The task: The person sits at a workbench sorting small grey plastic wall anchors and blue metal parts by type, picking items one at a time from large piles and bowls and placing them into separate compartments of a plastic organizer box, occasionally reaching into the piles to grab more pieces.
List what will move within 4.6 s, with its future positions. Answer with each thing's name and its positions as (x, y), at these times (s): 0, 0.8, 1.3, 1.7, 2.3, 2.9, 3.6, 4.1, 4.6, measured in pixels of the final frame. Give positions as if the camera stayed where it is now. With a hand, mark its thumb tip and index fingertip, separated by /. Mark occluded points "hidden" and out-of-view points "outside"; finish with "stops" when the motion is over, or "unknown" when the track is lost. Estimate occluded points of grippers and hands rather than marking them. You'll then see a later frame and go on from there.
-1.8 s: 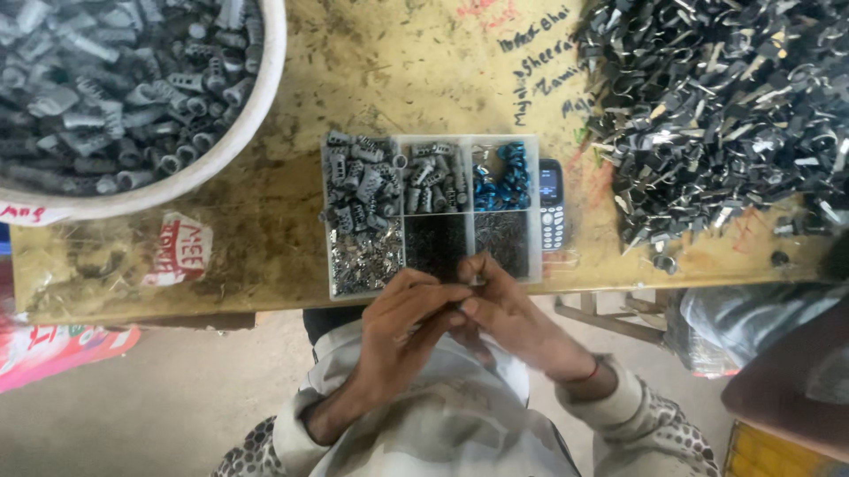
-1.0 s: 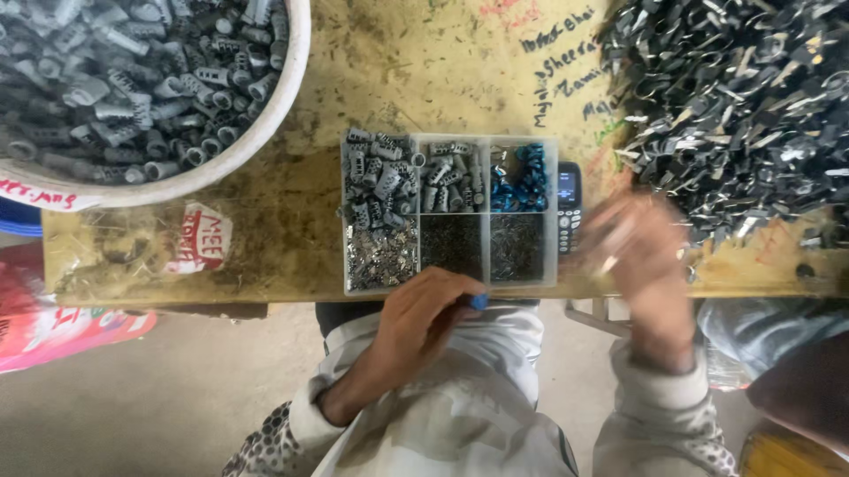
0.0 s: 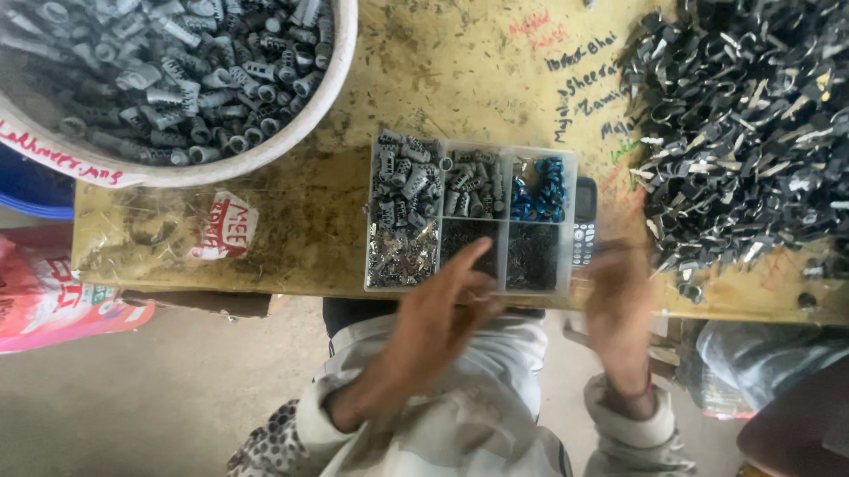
grey plastic barrel with blue tip: (534, 268) (609, 207) stops
black and silver clip: (548, 266) (605, 224) stops
left hand: (489, 298)/(483, 249) (411, 263)/(411, 258) (447, 276)/(447, 267) (469, 278)/(471, 265) (473, 294)/(482, 276) (466, 287)/(469, 278) (479, 291)/(480, 283) (474, 299)/(478, 289) (461, 295)/(466, 291)
right hand: (587, 266)/(592, 228) (476, 264)/(477, 250) (482, 268)/(476, 270) (495, 280)/(489, 282) (496, 294)/(484, 290) (546, 269)/(543, 252) (517, 289)/(516, 277) (491, 296)/(502, 283) (493, 246)/(491, 224)

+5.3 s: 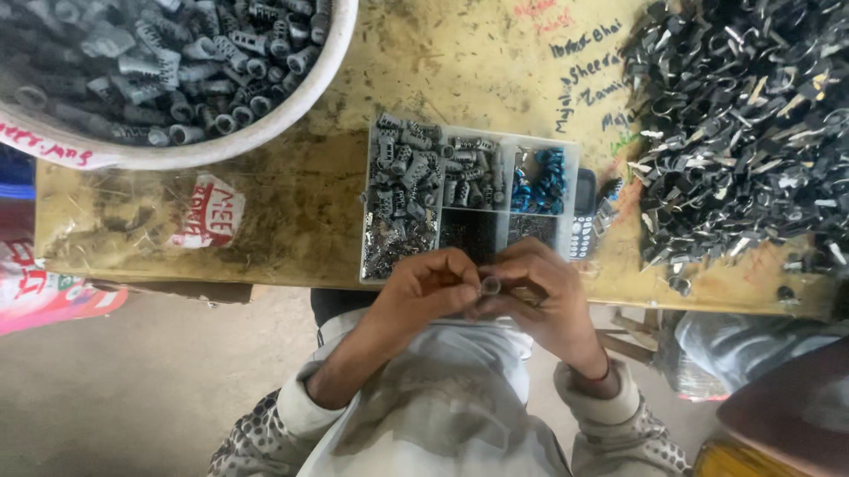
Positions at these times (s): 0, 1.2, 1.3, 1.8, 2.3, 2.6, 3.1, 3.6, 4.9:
grey slotted plastic barrel: (491, 285) (477, 287) (477, 286) (468, 282) (482, 289) (483, 286) (480, 281) (487, 294) (479, 294)
blue metal tip: hidden hidden hidden hidden hidden (566, 153) (555, 172) (494, 287) (491, 293)
left hand: (470, 294)/(472, 288) (466, 296)/(455, 296) (466, 290)/(457, 291) (465, 282)/(467, 268) (483, 298)/(484, 284) (479, 293)/(483, 278) (475, 289)/(476, 289) (469, 315)/(487, 284) (489, 306)/(489, 286)
right hand: (487, 303)/(492, 274) (492, 289)/(489, 274) (495, 291)/(491, 275) (525, 244)/(517, 221) (530, 161)/(529, 154) (571, 155)/(567, 141) (551, 185)/(559, 159) (496, 296)/(503, 283) (600, 238)/(610, 205)

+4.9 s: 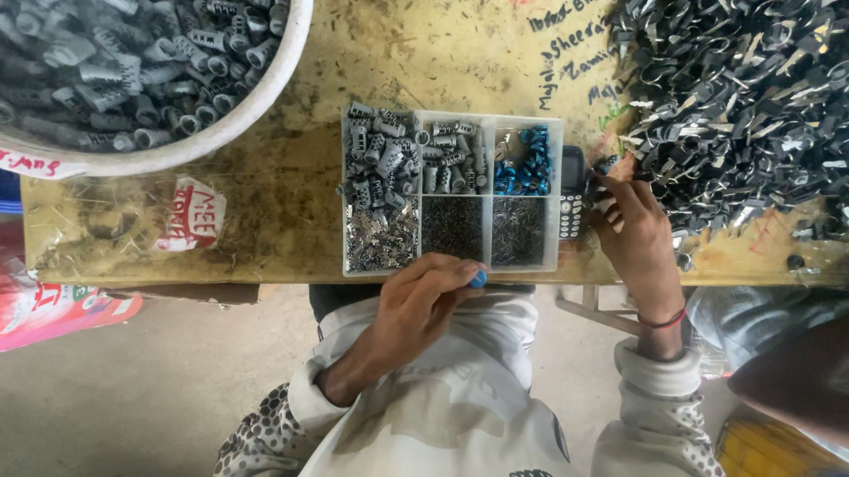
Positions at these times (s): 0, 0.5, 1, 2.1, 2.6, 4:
grey slotted plastic barrel: (466, 280) (466, 284) (462, 284) (473, 271) (599, 119) hidden
black and silver clip: hidden hidden (632, 183) (480, 266) (602, 122) hidden
left hand: (478, 292)/(474, 271) (472, 291)/(473, 273) (472, 293)/(469, 272) (470, 289)/(461, 273) (462, 310)/(451, 314) (404, 256)/(388, 251)
right hand: (595, 216)/(603, 180) (591, 216)/(593, 191) (638, 198)/(647, 191) (490, 281)/(499, 260) (554, 210)/(611, 134) (467, 250)/(465, 237)

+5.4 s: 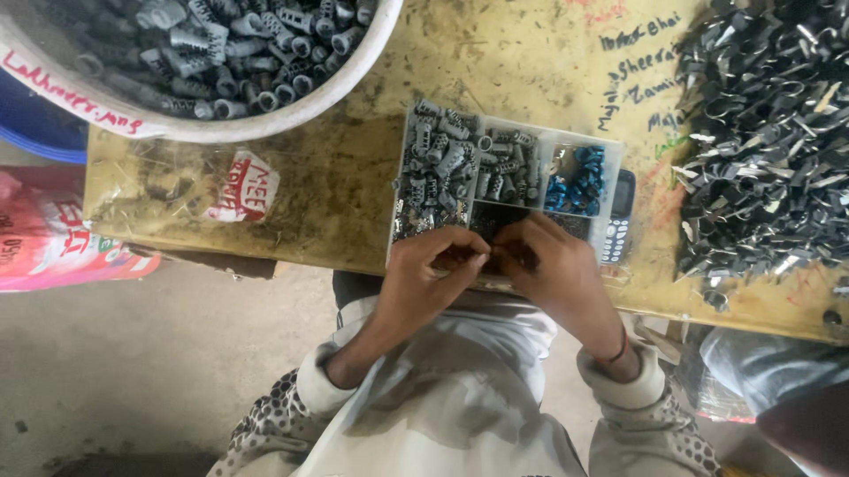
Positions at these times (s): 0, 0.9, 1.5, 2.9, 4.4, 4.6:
left hand: (480, 259)/(481, 246) (503, 265)/(504, 250) (502, 264)/(502, 248) (491, 269)/(491, 255) (493, 254)/(501, 254) (495, 258)/(501, 258)
right hand: (503, 256)/(504, 240) (520, 257)/(506, 251) (519, 258)/(503, 259) (514, 261)/(517, 251) (526, 271)/(516, 252) (545, 267)/(553, 251)

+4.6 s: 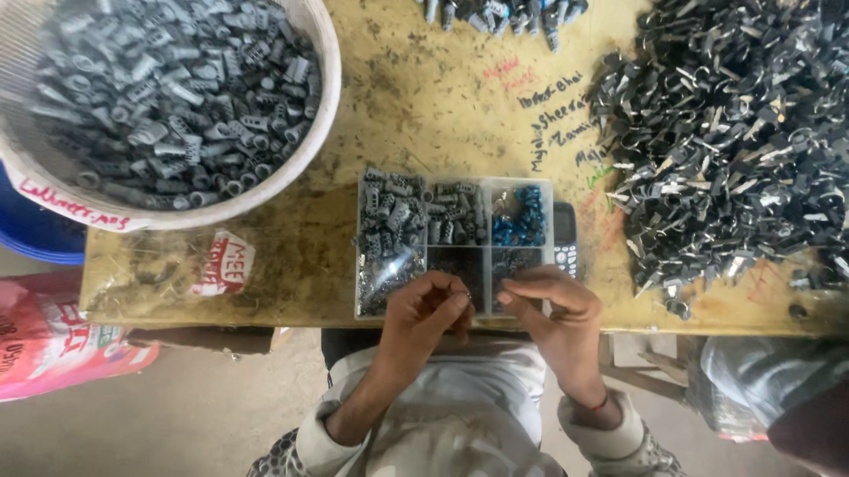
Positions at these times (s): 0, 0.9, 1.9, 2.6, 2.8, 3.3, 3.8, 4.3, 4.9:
blue metal tip: hidden hidden hidden hidden hidden hidden (520, 211) (504, 305) (483, 307)
left hand: (459, 298)/(465, 298) (465, 307)/(466, 301) (451, 298)/(456, 300) (458, 321)/(456, 322) (459, 327)/(455, 328) (478, 336)/(475, 305) (468, 325)/(470, 309) (459, 335)/(473, 318) (472, 342)/(477, 303)
right hand: (507, 301)/(509, 284) (480, 310)/(478, 312) (489, 261)/(476, 245) (497, 317)/(475, 302) (495, 318)/(472, 307) (474, 326)/(477, 302) (524, 213)/(521, 197) (514, 319)/(502, 290) (480, 343)/(477, 308)

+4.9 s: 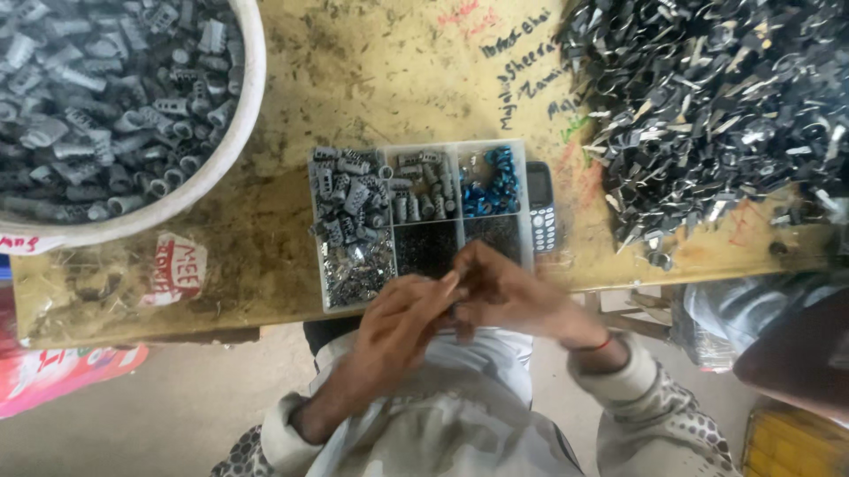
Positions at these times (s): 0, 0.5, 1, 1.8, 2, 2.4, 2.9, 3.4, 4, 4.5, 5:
grey slotted plastic barrel: (454, 288) (425, 288) (460, 291) (481, 363) (515, 174) hidden hidden hidden hidden hidden hidden
blue metal tip: (459, 279) (442, 283) (463, 294) (498, 190) (509, 160) hidden hidden hidden hidden hidden hidden
black and silver clip: hidden (643, 124) (468, 287) (490, 368) (524, 190) hidden hidden hidden hidden hidden hidden
left hand: (450, 317)/(451, 279) (434, 289)/(438, 267) (448, 306)/(454, 284) (443, 357)/(442, 333) (403, 308)/(409, 305) (387, 279)/(382, 268) (400, 270)/(394, 258) (396, 284)/(396, 271) (375, 281)/(373, 270) (377, 280)/(374, 261) (406, 281)/(408, 265)
right hand: (460, 315)/(455, 280) (620, 120)/(628, 114) (473, 297)/(454, 266) (538, 407)/(489, 377) (571, 194)/(553, 154) (483, 168)/(451, 149) outside (638, 183)/(635, 168) (436, 260)/(430, 240) (432, 262)/(429, 254) (441, 265)/(437, 260)

